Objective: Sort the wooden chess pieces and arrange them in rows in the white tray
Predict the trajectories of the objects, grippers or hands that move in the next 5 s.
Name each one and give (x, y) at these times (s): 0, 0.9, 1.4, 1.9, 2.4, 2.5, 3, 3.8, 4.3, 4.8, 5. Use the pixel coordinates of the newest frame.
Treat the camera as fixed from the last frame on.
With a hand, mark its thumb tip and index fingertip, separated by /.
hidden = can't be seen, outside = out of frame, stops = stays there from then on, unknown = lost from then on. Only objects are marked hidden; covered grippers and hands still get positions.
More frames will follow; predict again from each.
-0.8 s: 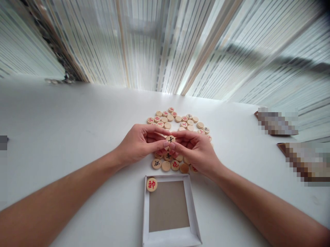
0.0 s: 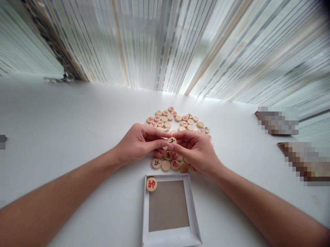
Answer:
right hand: (167, 151)/(168, 141) (170, 141)/(166, 141) (166, 152)/(167, 144) (169, 141)/(169, 148) (166, 147)/(168, 142) (166, 148)/(169, 144) (168, 147)/(169, 149) (166, 153)/(171, 147) (169, 149)/(165, 143) (172, 142)/(170, 135) (171, 145)/(171, 135)

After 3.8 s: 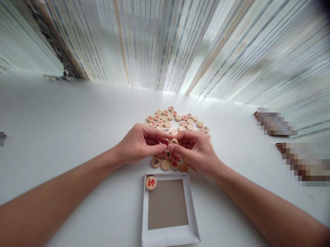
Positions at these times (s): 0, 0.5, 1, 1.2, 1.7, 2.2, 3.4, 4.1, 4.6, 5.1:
wooden chess piece with black 士 character: (173, 143) (172, 142) (171, 138) (171, 138) (171, 137) (171, 137) (170, 136) (171, 142) stops
left hand: (171, 150)/(176, 138) (172, 148)/(176, 136) (171, 142)/(172, 134) (171, 142)/(171, 133) (171, 141)/(171, 133) (170, 142)/(171, 134) (171, 141)/(171, 135) (172, 150)/(176, 140) stops
right hand: (166, 152)/(171, 146) (169, 148)/(166, 142) (173, 141)/(170, 134) (171, 143)/(172, 134) (170, 146)/(172, 134) (171, 142)/(171, 135) (172, 138)/(171, 142) (166, 148)/(171, 148) (170, 146)/(168, 143) (169, 148)/(167, 147)

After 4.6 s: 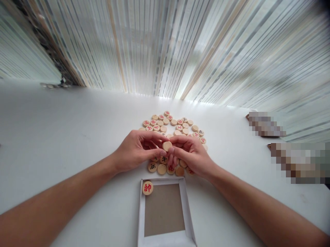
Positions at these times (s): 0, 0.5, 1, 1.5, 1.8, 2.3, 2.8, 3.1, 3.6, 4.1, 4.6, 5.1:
wooden chess piece with black 士 character: (167, 146) (167, 147) (166, 144) (168, 144) (168, 145) (172, 148) (172, 163) (166, 188) (160, 189) (159, 189) stops
left hand: (168, 155)/(171, 141) (169, 155)/(171, 144) (164, 149)/(164, 144) (164, 148)/(165, 142) (165, 148)/(165, 142) (157, 139)/(160, 141) (156, 144)/(160, 144) (156, 141)/(157, 144) (151, 160)/(151, 170) (153, 165)/(152, 174) (152, 164)/(151, 174) (150, 146)/(153, 148)
right hand: (165, 151)/(163, 148) (164, 153)/(163, 151) (164, 150)/(163, 143) (165, 154)/(168, 141) (164, 157)/(168, 142) (169, 156)/(172, 145) (172, 172)/(171, 164) (173, 198)/(166, 194) (165, 196)/(160, 193) (162, 193)/(160, 193) (162, 194)/(163, 197) (170, 183)/(170, 188)

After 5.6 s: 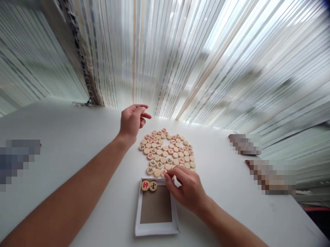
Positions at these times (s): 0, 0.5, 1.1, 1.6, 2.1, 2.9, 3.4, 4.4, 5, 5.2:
left hand: (145, 110)/(148, 109) (145, 130)/(144, 130) (149, 145)/(150, 146) (148, 144)/(149, 147) (148, 145)/(149, 147) (148, 145)/(143, 151) (148, 145)/(144, 151) (149, 145)/(143, 152) (160, 164)/(162, 166) (160, 165)/(162, 167)
right hand: (168, 175)/(168, 180) (193, 148)/(190, 156) (193, 147)/(190, 154) (190, 150)/(189, 158) (201, 145)/(196, 153) (180, 162)/(178, 164) (173, 176)/(171, 176) (174, 172)/(179, 179) (179, 162)/(177, 162) (177, 165)/(175, 166)

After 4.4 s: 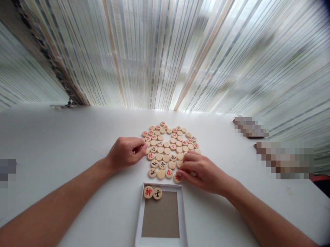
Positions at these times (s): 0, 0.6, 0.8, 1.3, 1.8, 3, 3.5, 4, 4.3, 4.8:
wooden chess piece with black character: (179, 164) (179, 164) (180, 164) (179, 164) (179, 172) stops
left hand: (146, 145)/(141, 153) (162, 164)/(165, 166) (162, 165)/(165, 166) (165, 167)/(164, 165) (164, 167)/(163, 167) (161, 153)/(161, 154) (157, 160)/(156, 160) (160, 154)/(158, 159) (159, 150)/(159, 153) (159, 149)/(162, 149)
right hand: (179, 171)/(185, 177) (183, 159)/(181, 159) (181, 163)/(179, 163) (180, 165)/(178, 167) (182, 159)/(181, 161) (183, 154)/(179, 153) (181, 156)/(179, 157) (184, 151)/(184, 155) (185, 149)/(184, 147) (183, 154)/(181, 156)

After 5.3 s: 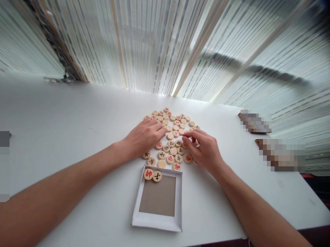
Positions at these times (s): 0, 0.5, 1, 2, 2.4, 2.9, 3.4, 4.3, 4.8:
left hand: (162, 134)/(164, 135) (149, 119)/(152, 119) (143, 142)/(147, 139) (143, 131)/(146, 127) (146, 132)/(147, 127) (151, 126)/(147, 130) (144, 120)/(143, 121) (141, 121)/(143, 124) (141, 120)/(142, 122)
right hand: (183, 138)/(181, 139) (173, 140)/(169, 137) (166, 135)/(169, 140) unknown

